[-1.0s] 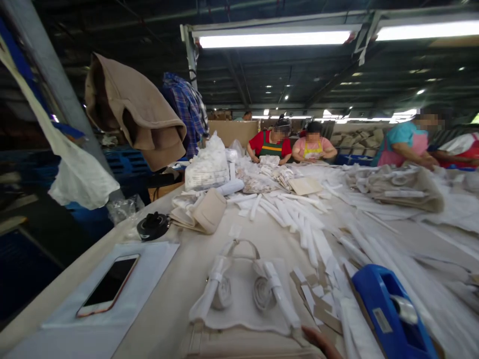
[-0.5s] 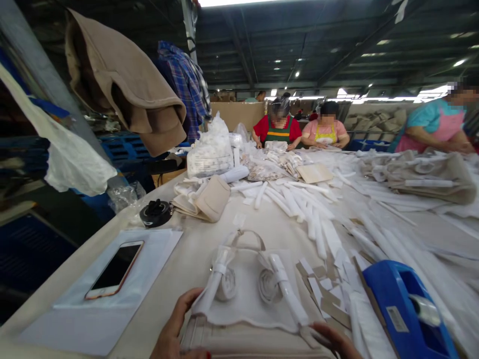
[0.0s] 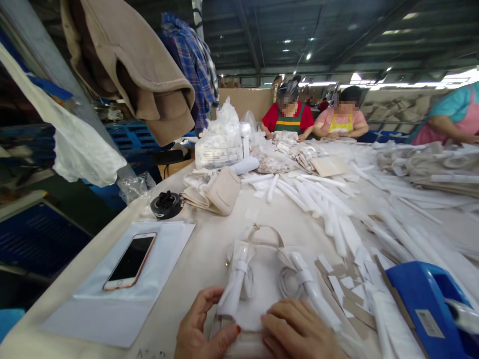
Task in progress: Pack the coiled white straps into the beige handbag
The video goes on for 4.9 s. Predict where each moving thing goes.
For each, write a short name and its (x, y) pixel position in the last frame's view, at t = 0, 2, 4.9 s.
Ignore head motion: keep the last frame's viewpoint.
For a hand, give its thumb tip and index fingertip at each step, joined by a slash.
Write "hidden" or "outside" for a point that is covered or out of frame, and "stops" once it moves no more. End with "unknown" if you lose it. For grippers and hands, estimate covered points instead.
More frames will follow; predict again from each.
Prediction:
beige handbag with coiled straps: (258, 319) (269, 307) (230, 283)
left hand: (234, 322)/(223, 293) (235, 331)/(222, 289) unknown

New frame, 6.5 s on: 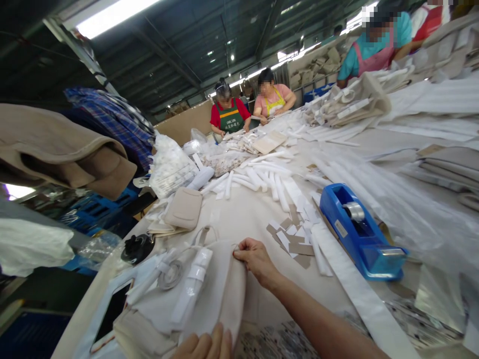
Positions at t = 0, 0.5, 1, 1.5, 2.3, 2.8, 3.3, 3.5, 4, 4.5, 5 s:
beige handbag with coiled straps: (191, 304) (186, 307) (189, 303) (193, 282) (195, 267) (195, 265) (198, 264) (200, 264) (195, 267) (196, 269) (192, 270)
right hand: (234, 254)/(240, 254) (231, 244)/(236, 252) (236, 241)/(234, 252) (235, 245)/(238, 255) (237, 249)/(243, 254) (236, 251)/(243, 256) (223, 257)/(226, 261) (222, 258)/(226, 262) (222, 258)/(230, 263) (224, 259)/(232, 266) (225, 260)/(233, 267)

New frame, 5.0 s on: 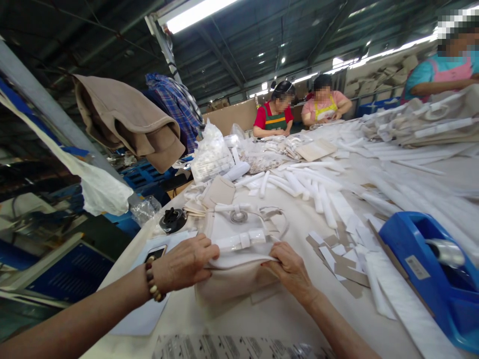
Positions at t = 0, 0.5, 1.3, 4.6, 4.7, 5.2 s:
beige handbag with coiled straps: (234, 255) (237, 256) (237, 256) (271, 223) (271, 230) (272, 276)
left hand: (203, 270)/(212, 264) (215, 279)/(217, 269) (216, 261)/(218, 260) unknown
right hand: (267, 257)/(274, 267) (264, 257)/(274, 267) (257, 270)/(251, 252) outside unknown

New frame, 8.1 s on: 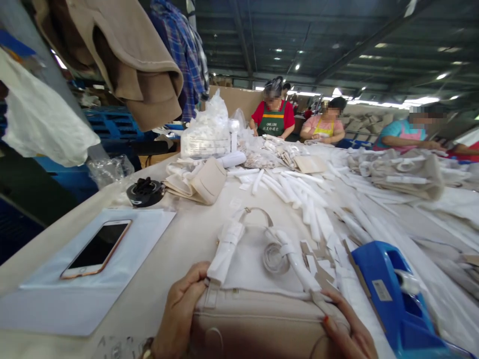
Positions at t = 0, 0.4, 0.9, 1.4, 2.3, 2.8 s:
left hand: (209, 282)/(220, 275) (227, 298)/(220, 295) (231, 276)/(219, 287) (234, 264)/(224, 264) (244, 238)/(234, 224) (270, 270)/(264, 277)

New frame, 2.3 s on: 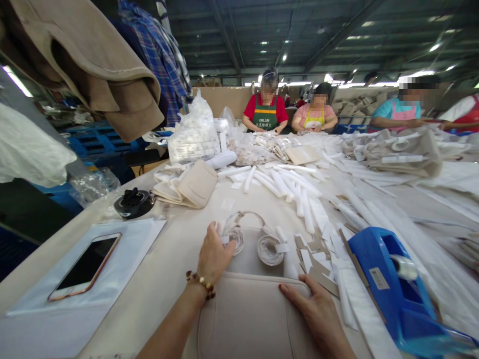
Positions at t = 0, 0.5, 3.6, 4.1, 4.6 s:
beige handbag with coiled straps: (251, 301) (248, 305) hidden (255, 267) (252, 272)
left hand: (231, 240)/(221, 226) (260, 270)/(255, 277) unknown
right hand: (285, 281)/(291, 280) (285, 281)/(290, 283) outside outside/(459, 315) (348, 258)/(340, 258)

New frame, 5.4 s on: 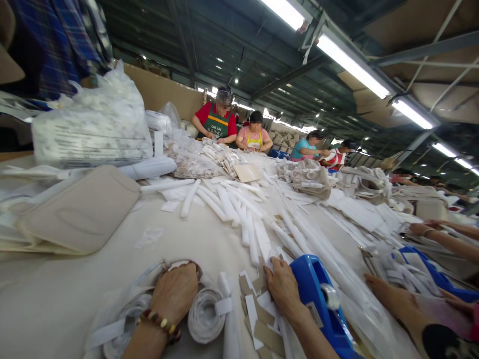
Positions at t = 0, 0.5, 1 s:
beige handbag with coiled straps: (183, 344) (202, 295) (199, 303)
right hand: (270, 267)/(270, 263) (279, 254)/(272, 250) (275, 255)/(268, 256)

